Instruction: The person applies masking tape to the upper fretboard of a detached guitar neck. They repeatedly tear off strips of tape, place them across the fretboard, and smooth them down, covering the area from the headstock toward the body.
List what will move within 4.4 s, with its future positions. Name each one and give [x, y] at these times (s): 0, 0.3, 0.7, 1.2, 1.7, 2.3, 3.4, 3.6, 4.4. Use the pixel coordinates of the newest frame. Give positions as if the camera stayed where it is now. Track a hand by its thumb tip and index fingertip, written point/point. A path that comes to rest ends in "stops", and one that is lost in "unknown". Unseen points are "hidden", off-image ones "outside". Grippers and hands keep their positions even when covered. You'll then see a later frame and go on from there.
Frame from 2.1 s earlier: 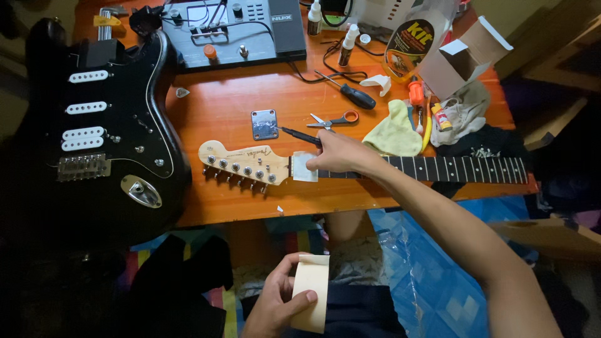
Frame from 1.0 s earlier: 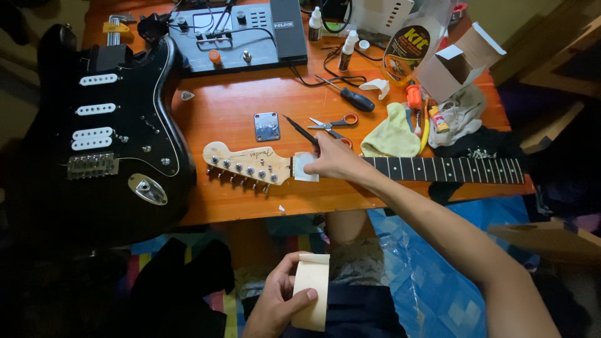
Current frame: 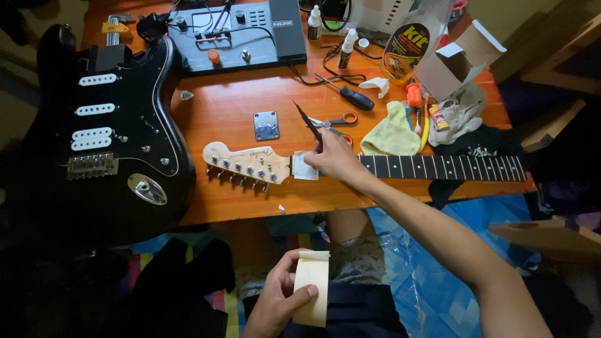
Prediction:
roll of masking tape: [311, 288] [311, 288] [310, 289] [312, 289] [328, 268] [340, 240] [330, 237] stops
black craft knife: [309, 124] [311, 123] [307, 127] [316, 125] [354, 181] [350, 176] [357, 144] [357, 140] [356, 133]
left hand: [315, 286]/[313, 256] [315, 285]/[312, 258] [315, 284]/[311, 257] [317, 287]/[314, 258] [336, 263]/[330, 238] [346, 247]/[317, 204] [335, 213]/[330, 214] [340, 234]/[327, 203] [338, 229]/[332, 211]
right hand: [310, 159]/[317, 152] [311, 154]/[320, 149] [311, 173]/[318, 153] [310, 165]/[319, 150] [338, 202]/[338, 189] [334, 213]/[356, 201] [330, 183]/[362, 171] [331, 179]/[363, 165] [329, 172]/[356, 158]

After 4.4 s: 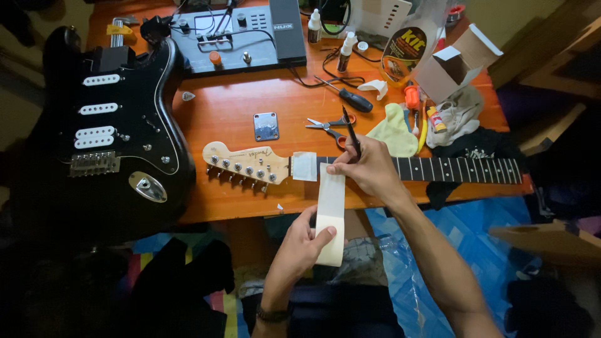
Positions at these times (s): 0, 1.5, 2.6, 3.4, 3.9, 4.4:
roll of masking tape: [329, 240] [328, 227] stops
black craft knife: [352, 133] [340, 123] [337, 124] [337, 121] [334, 124] [323, 129]
left hand: [334, 228]/[329, 210] [338, 205]/[329, 194] [334, 209]/[313, 174] stops
right hand: [326, 171]/[352, 158] [323, 159]/[342, 148] [322, 159]/[339, 150] [325, 162]/[341, 147] [328, 169]/[339, 151] [325, 176]/[336, 153]

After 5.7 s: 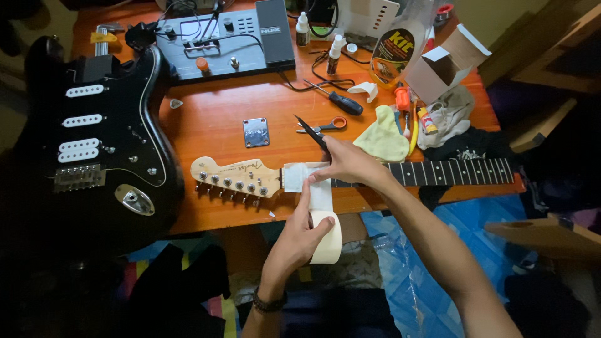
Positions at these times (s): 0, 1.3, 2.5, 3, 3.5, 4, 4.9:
black craft knife: [313, 134] [319, 135] [327, 138] [319, 139] [316, 141] [323, 139] [332, 134]
right hand: [311, 184]/[326, 159] [311, 179]/[328, 158] [317, 175]/[331, 155] [316, 180]/[328, 159] [312, 185]/[325, 165] [312, 183]/[328, 163] [321, 166]/[331, 156]

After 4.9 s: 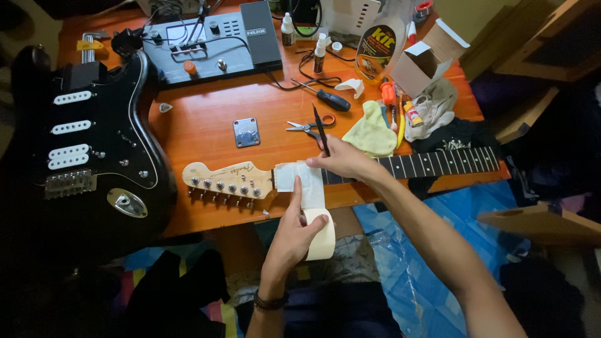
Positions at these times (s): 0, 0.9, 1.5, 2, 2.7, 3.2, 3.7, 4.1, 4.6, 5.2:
black craft knife: [321, 131] [318, 133] [318, 135] [317, 137] [317, 137] [341, 128] [331, 184] [326, 188] stops
left hand: [322, 221]/[295, 182] [323, 222]/[295, 184] [323, 223]/[295, 183] [322, 223]/[296, 186] [323, 223]/[295, 185] [325, 220]/[296, 183] [322, 217]/[298, 202] [325, 219]/[306, 201] stops
right hand: [312, 162]/[321, 152] [312, 169]/[323, 154] [318, 176]/[322, 160] [317, 187]/[322, 159] [318, 183]/[321, 156] [324, 153]/[335, 152] [341, 186]/[344, 185] [334, 193]/[336, 188] stops

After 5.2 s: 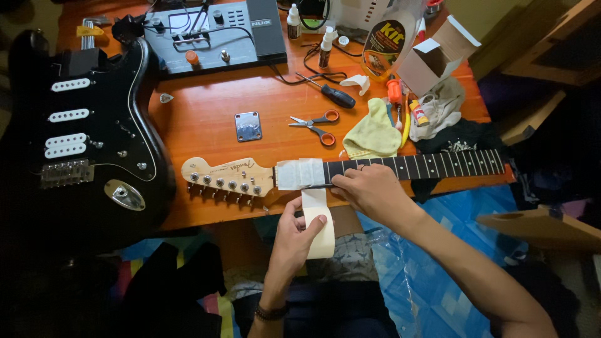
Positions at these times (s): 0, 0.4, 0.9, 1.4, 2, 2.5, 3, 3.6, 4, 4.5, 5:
roll of masking tape: [319, 233] [319, 233] [318, 234] [317, 233] [332, 242] [342, 233] [346, 231] [339, 243] [345, 241] [340, 243] [340, 237]
black craft knife: [327, 186] [328, 187] [334, 188] [344, 187] [376, 177] [347, 179] [351, 169] [348, 158] [351, 153] [345, 146] [340, 140]
left hand: [325, 217]/[307, 198] [325, 216]/[309, 199] [325, 218]/[308, 200] [322, 216]/[311, 200] [338, 229]/[324, 207] [350, 227]/[334, 199] [358, 234]/[330, 193] [351, 225]/[340, 210] [354, 242]/[327, 200] [349, 227]/[339, 212] [349, 219]/[336, 207]
right hand: [335, 189]/[338, 187] [339, 191]/[342, 188] [346, 191]/[348, 188] [353, 193]/[359, 189] [368, 194]/[376, 201] [337, 202]/[340, 201] [337, 189]/[340, 188] [335, 178]/[339, 177] [339, 171]/[341, 166] [332, 163]/[338, 161] [330, 157]/[333, 156]

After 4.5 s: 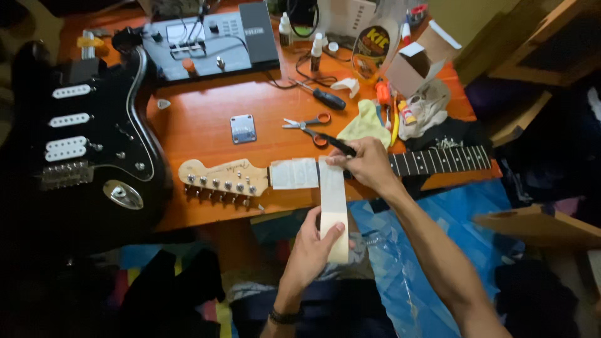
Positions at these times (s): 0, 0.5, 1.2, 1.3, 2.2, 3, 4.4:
black craft knife: [338, 145] [333, 138] [333, 140] [332, 141] [329, 141] [332, 139] [322, 138]
right hand: [325, 161]/[331, 159] [323, 155]/[326, 154] [323, 153]/[328, 154] [323, 153]/[328, 156] [321, 155]/[327, 156] [324, 156]/[330, 152] [314, 167]/[324, 153]

